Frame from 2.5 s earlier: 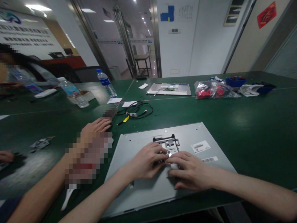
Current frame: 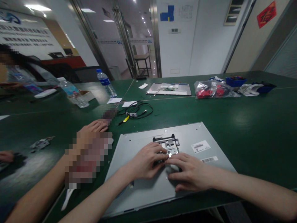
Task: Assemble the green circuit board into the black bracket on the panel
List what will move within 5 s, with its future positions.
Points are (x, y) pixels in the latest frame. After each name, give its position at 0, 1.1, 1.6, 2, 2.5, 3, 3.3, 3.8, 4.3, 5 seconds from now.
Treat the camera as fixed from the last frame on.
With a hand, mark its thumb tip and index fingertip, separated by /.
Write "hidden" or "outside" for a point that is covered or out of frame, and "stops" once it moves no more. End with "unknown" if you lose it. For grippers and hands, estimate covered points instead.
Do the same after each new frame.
gray metal panel with black bracket: (168, 165) (168, 165) (171, 170) (193, 172) (272, 176) outside outside outside outside (196, 187)
left hand: (165, 164)/(171, 162) (149, 154)/(152, 144) (127, 202)/(122, 183) (145, 204)/(142, 182) (201, 209)/(198, 186) (198, 215)/(200, 195) (197, 215)/(200, 201) (198, 216)/(201, 208) (198, 212)/(201, 200) (169, 202)/(166, 174)
right hand: (176, 192)/(170, 179) (190, 167)/(184, 151) (214, 185)/(213, 160) (235, 182)/(236, 166) (197, 171)/(197, 166) (242, 154)/(245, 157) (285, 145)/(285, 153) unknown

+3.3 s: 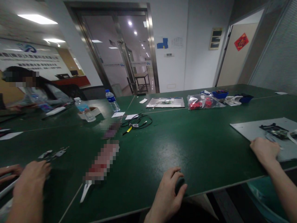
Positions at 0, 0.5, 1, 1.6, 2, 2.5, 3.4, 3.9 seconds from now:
gray metal panel with black bracket: (274, 138) (271, 138) (268, 138) (184, 170) (172, 176) (170, 169) (167, 159) (166, 158)
green circuit board with ribbon cable: (278, 132) (278, 132) (278, 132) (278, 132) (278, 132) (278, 132) (278, 132) (170, 154)
left hand: (184, 187)/(186, 178) (184, 188)/(187, 182) (185, 187)/(187, 179) (165, 181)/(163, 163) (160, 183)/(154, 166) (160, 175)/(155, 162) (164, 161)/(162, 150) (168, 154)/(168, 151)

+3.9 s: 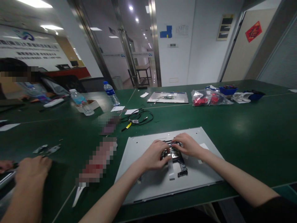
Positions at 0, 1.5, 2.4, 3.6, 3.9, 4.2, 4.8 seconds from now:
left hand: (170, 157)/(170, 154) (168, 155)/(169, 155) (169, 156)/(170, 156) (170, 164)/(173, 153) (171, 164)/(172, 156) (171, 165)/(173, 155) (168, 162)/(171, 156)
right hand: (173, 146)/(172, 145) (173, 162)/(169, 149) (172, 162)/(167, 148) (173, 158)/(171, 154) (173, 161)/(172, 159) stops

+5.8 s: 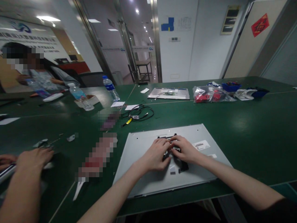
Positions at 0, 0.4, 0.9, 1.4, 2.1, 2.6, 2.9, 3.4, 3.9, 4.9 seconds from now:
right hand: (173, 151)/(171, 150) (173, 147)/(171, 150) (171, 147)/(171, 148) (173, 145)/(172, 146) (174, 159)/(171, 154) (174, 160)/(170, 155) (174, 160)/(171, 155) (174, 158)/(170, 154) stops

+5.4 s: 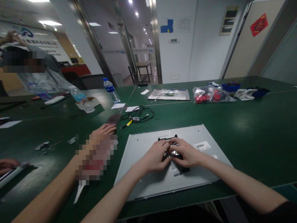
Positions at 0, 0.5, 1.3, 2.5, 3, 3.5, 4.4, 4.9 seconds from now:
right hand: (175, 159)/(171, 155) (174, 153)/(171, 151) (174, 155)/(172, 151) (174, 160)/(171, 151) (173, 163)/(169, 151) (175, 161)/(170, 151) (175, 162)/(170, 150) (173, 158)/(171, 151)

